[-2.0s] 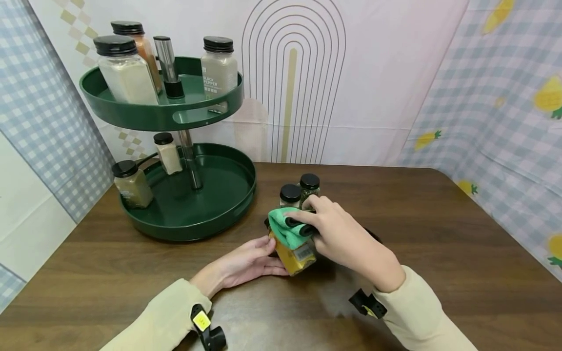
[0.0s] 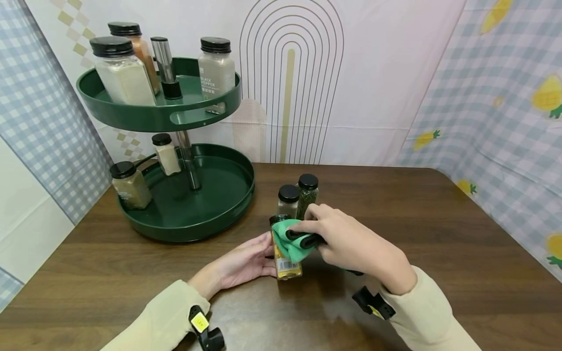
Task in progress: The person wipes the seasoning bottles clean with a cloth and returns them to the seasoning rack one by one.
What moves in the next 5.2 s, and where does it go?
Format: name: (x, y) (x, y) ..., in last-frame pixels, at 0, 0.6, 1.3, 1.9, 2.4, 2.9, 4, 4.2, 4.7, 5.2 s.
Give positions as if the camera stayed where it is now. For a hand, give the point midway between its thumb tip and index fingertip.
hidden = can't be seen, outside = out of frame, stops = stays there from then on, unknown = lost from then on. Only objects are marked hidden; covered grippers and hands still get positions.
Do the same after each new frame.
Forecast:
yellow spice jar with black lid: (285, 257) (282, 243) (285, 259) (282, 240) (281, 240) (282, 245) (284, 241) (285, 242) (285, 263) (283, 240)
green cloth with black trim: (295, 240) (305, 278) (291, 233) (296, 269) (302, 256) (300, 215) (296, 273) (301, 279) (291, 241) (297, 279)
right hand: (310, 234) (318, 262) (306, 228) (306, 262) (313, 243) (315, 208) (308, 263) (311, 262) (307, 236) (308, 262)

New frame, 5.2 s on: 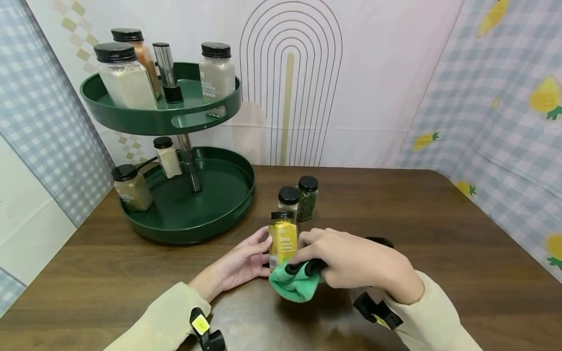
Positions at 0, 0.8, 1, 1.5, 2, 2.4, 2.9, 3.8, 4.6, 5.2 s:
yellow spice jar with black lid: (284, 242) (274, 251) (275, 253) (273, 241) (274, 244) (280, 254) (278, 256) (277, 249) (272, 239) (271, 238)
green cloth with black trim: (297, 280) (292, 231) (294, 237) (294, 272) (299, 220) (289, 225) (292, 242) (298, 227) (302, 256) (312, 240)
left hand: (278, 230) (279, 231) (281, 232) (275, 226) (270, 224) (272, 228) (272, 229) (275, 226) (269, 223) (266, 223)
right hand: (308, 263) (307, 227) (310, 232) (308, 261) (314, 215) (304, 221) (307, 237) (310, 219) (309, 252) (315, 239)

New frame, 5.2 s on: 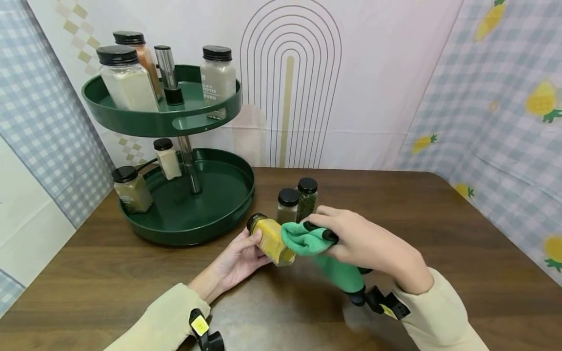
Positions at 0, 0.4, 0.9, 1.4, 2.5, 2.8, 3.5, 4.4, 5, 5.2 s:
yellow spice jar with black lid: (271, 240) (265, 230) (269, 252) (278, 256) (284, 254) (282, 259) (285, 253) (279, 255) (284, 253) (281, 257)
green cloth with black trim: (312, 242) (308, 231) (291, 240) (290, 236) (307, 230) (299, 240) (317, 235) (308, 253) (324, 245) (303, 244)
left hand: (266, 225) (269, 229) (287, 252) (293, 249) (296, 253) stops
right hand: (314, 240) (314, 222) (294, 230) (304, 228) (320, 222) (311, 231) (324, 225) (319, 246) (333, 237) (315, 232)

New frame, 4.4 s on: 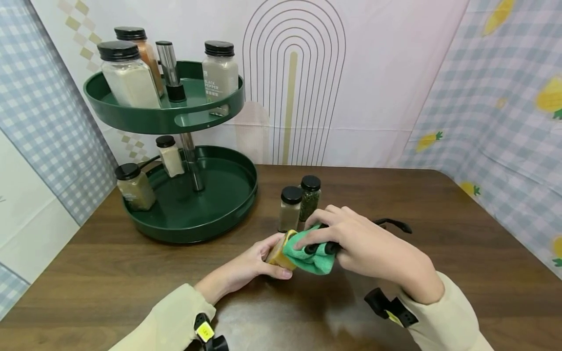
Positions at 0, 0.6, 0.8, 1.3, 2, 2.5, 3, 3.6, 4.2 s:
green cloth with black trim: (311, 252) (327, 244) (306, 242) (315, 244) (329, 241) (308, 236) (327, 246) (292, 238) (302, 247)
right hand: (322, 245) (337, 235) (318, 230) (328, 236) (337, 231) (318, 228) (335, 237) (308, 228) (313, 239)

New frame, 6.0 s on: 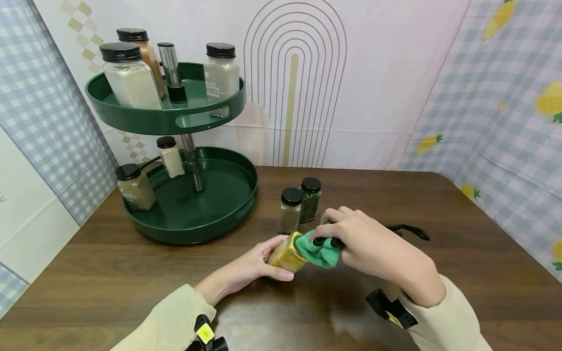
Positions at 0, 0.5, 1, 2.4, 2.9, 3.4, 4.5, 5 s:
green cloth with black trim: (319, 250) (333, 240) (318, 242) (317, 247) (327, 237) (308, 241) (306, 242) (328, 248)
right hand: (332, 241) (340, 233) (324, 237) (331, 239) (338, 229) (319, 232) (318, 233) (339, 239)

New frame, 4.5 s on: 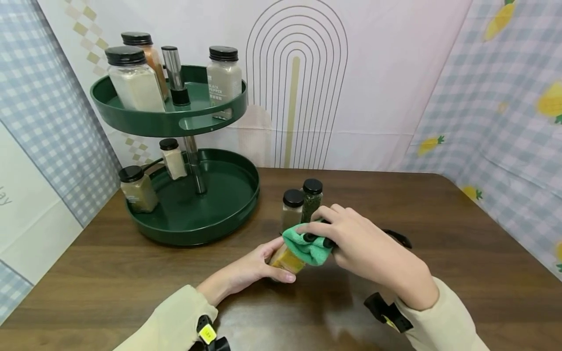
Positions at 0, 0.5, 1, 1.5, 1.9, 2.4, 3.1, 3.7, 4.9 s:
yellow spice jar with black lid: (287, 259) (292, 254) (289, 257) (296, 257) (291, 245) (273, 224) (205, 182) (207, 197) (201, 208)
green cloth with black trim: (308, 244) (331, 250) (311, 241) (334, 238) (328, 254) (340, 263) (357, 264) stops
left hand: (300, 258) (300, 259) (298, 262) (295, 267) (293, 254) (270, 213) (205, 169) (210, 182) (210, 205)
right hand: (320, 234) (341, 241) (325, 233) (344, 234) (333, 250) (308, 246) (222, 227) (229, 225) (230, 227)

